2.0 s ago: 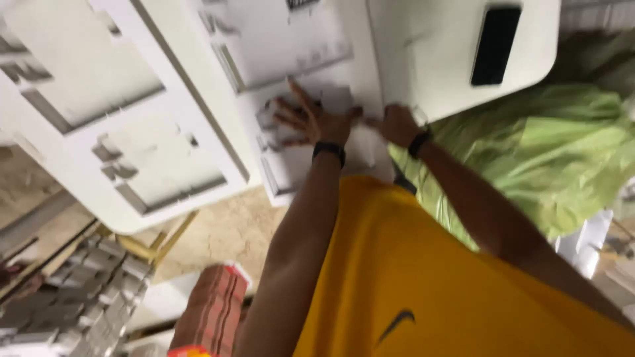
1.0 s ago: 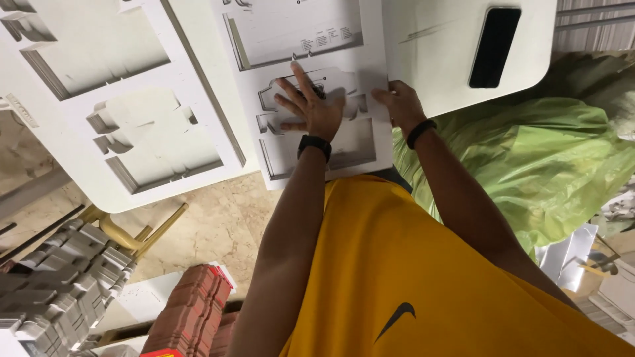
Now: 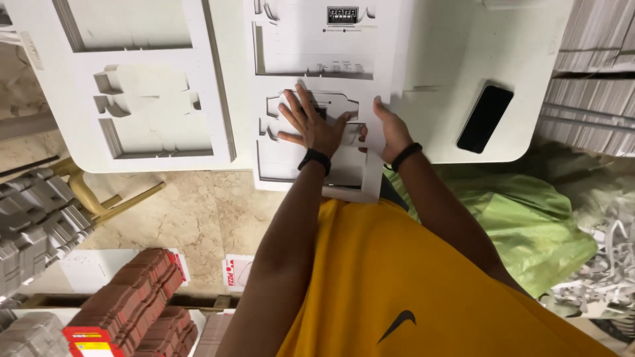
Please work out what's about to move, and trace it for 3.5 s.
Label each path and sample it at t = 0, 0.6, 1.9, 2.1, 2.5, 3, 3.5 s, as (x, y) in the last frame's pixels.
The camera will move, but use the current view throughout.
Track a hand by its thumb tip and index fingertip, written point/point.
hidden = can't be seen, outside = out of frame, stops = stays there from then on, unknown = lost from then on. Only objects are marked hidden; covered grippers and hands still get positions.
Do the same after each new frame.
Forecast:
white die-cut cardboard frame: (317, 84) (314, 86) (184, 129) (94, 117) (13, 70) (87, 43) (121, 44)
left hand: (347, 113)/(296, 84) (279, 96)/(262, 72) (36, 158)/(23, 161) (7, 140)/outside outside (44, 62)/(36, 45) (109, 76)/(84, 41)
right hand: (372, 96)/(362, 114) (369, 96)/(361, 111) (276, 102)/(287, 66) (218, 109)/(196, 65) (154, 82)/(118, 28) (165, 60)/(165, 26) (183, 70)/(189, 41)

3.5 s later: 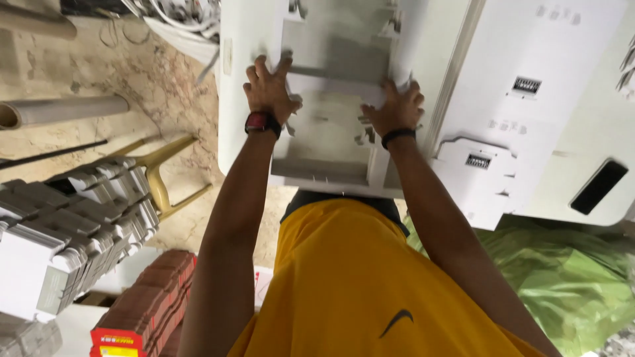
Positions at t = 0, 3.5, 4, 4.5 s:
white die-cut cardboard frame: (335, 83) (370, 96) stops
white die-cut box blanks: (474, 182) (471, 184) (515, 194) (549, 202)
left hand: (296, 105)/(288, 71) (437, 192)/(418, 190) (492, 207)/(472, 198) (525, 214)/(513, 199)

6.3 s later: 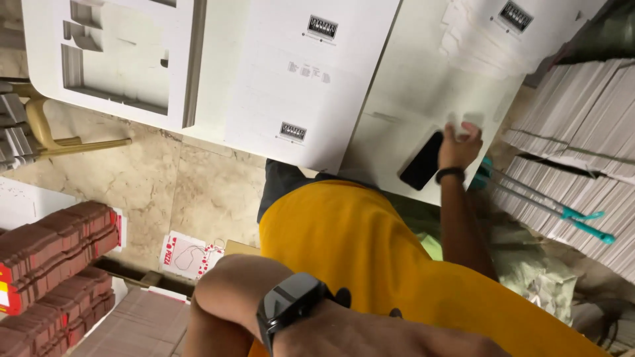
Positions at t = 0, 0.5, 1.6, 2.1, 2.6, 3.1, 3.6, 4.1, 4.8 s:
black smartphone: (424, 161) (432, 147) (428, 149) stops
white printed cardboard sheets: (310, 60) (310, 60) (315, 47) (311, 45) (310, 42) (317, 46) (312, 43) (312, 48) (317, 53)
right hand: (446, 122)/(461, 127) (410, 155)/(444, 160) (318, 151)/(346, 145) (329, 159)/(345, 152) (332, 149)/(344, 145) (337, 145)/(355, 140) (337, 144)/(356, 139) (341, 145)/(356, 141) (420, 174)/(441, 170)

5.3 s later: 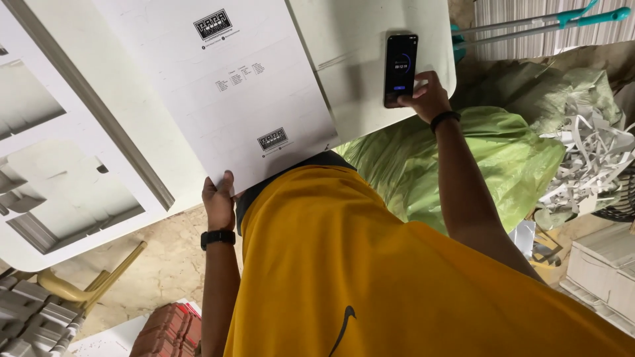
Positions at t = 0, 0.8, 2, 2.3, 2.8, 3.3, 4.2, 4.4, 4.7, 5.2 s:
right hand: (400, 100)/(417, 80) (396, 104)/(417, 81) (399, 101)/(414, 82) (394, 109)/(416, 79) (397, 99)/(414, 81) (401, 89)/(413, 84) stops

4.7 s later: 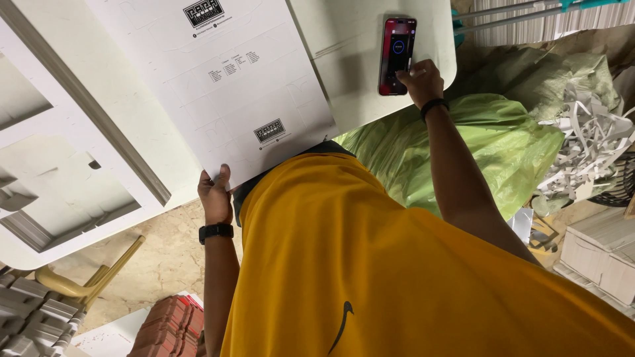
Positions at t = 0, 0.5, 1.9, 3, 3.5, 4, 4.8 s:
right hand: (400, 73)/(411, 72) (400, 76)/(411, 72) (395, 50)/(398, 28) (429, 86)/(426, 90) (412, 83)/(412, 78) (391, 53)/(395, 30) (412, 61)/(412, 40)

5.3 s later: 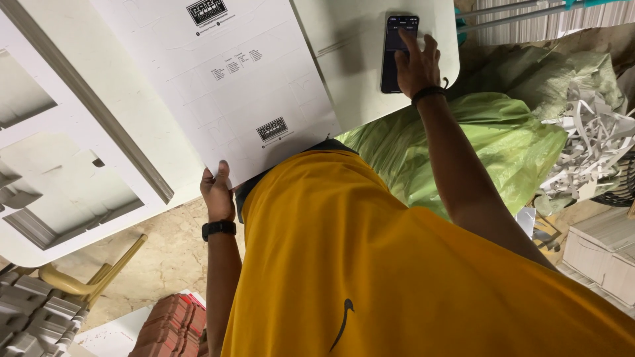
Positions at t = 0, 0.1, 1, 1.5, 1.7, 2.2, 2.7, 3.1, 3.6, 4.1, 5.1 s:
left hand: (223, 162)/(217, 178) (224, 162)/(217, 179) (223, 163)/(218, 177) (223, 162)/(217, 179) (223, 163)/(217, 179) (223, 162)/(216, 180) (222, 162)/(216, 180) (222, 163)/(216, 180) (222, 162)/(215, 180) (222, 163)/(216, 178) (218, 157)/(216, 162)
right hand: (400, 53)/(401, 33) (395, 50)/(398, 27) (406, 46)/(403, 26) (402, 46)/(398, 25) (407, 46)/(406, 26) (404, 44)/(402, 24) (393, 57)/(418, 34) (400, 67)/(416, 46) (400, 69)/(413, 45) (399, 68)/(413, 46) (421, 73)/(420, 60)

